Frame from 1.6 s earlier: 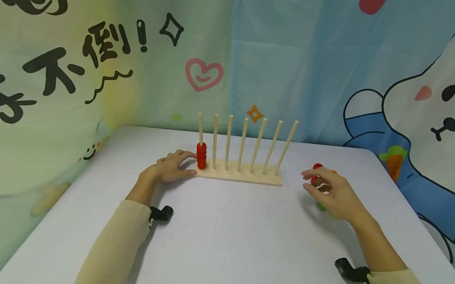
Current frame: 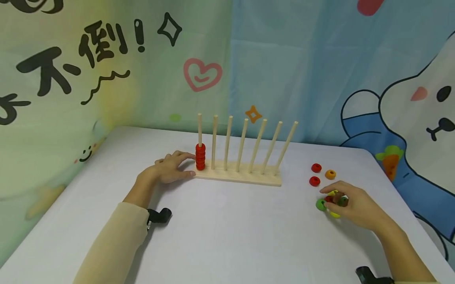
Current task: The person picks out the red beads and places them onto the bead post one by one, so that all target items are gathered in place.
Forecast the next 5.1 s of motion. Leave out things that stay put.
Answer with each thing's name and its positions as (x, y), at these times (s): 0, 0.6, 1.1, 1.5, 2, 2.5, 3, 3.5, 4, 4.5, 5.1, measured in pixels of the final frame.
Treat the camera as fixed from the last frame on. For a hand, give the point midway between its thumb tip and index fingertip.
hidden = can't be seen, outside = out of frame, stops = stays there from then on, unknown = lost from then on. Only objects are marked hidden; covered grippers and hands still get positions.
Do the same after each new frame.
red wooden bead: (330, 200) (330, 200) (329, 200) (329, 199) (334, 191) (327, 187) (317, 184) (308, 183) (302, 179) (294, 179) (285, 177)
right hand: (325, 198) (328, 203) (326, 202) (326, 199) (330, 191) (322, 189) (313, 184) (305, 184) (300, 180) (292, 179) (283, 177)

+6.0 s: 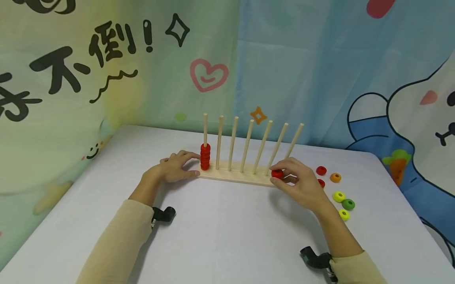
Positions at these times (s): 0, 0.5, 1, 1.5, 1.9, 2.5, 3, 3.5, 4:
red wooden bead: (277, 174) (270, 173) (264, 170) (257, 166) (251, 163) (241, 161) (232, 158) (221, 150) (212, 145)
right hand: (275, 174) (267, 174) (263, 171) (256, 167) (251, 165) (241, 164) (233, 160) (222, 152) (215, 146)

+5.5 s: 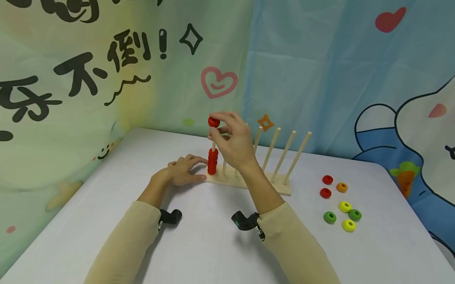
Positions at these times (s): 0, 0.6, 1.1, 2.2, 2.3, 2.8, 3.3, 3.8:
red wooden bead: (214, 121) (217, 118) (213, 147) stops
right hand: (217, 123) (216, 120) (218, 122) (220, 147) (222, 149) (228, 159) (240, 165) (256, 170)

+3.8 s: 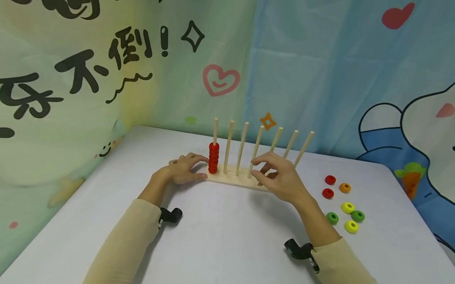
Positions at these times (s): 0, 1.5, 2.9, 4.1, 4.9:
right hand: (257, 169) (298, 174) (324, 185) (329, 192) (326, 193)

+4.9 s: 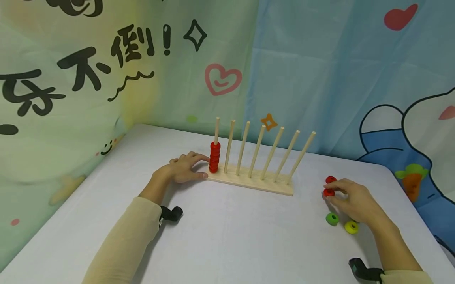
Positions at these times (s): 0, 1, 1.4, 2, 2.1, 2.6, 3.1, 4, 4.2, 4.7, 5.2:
red wooden bead: (329, 192) (336, 183) (330, 184) (324, 183) (322, 182) (313, 182) (302, 179) (288, 180) (285, 179) (272, 176) (263, 176)
right hand: (328, 193) (332, 182) (328, 184) (321, 183) (320, 183) (311, 183) (301, 180) (287, 180) (283, 179) (272, 176) (263, 177)

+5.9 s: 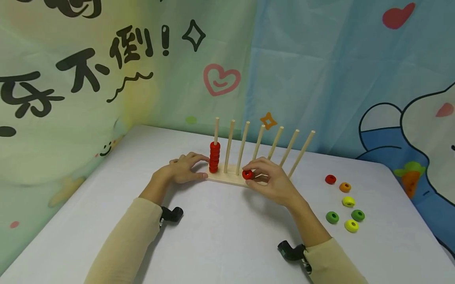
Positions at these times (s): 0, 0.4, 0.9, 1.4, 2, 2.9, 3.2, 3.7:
red wooden bead: (248, 174) (242, 172) (233, 168) (227, 156) (216, 142) (217, 119) stops
right hand: (250, 176) (243, 174) (235, 168) (230, 158) (220, 144) (220, 121) stops

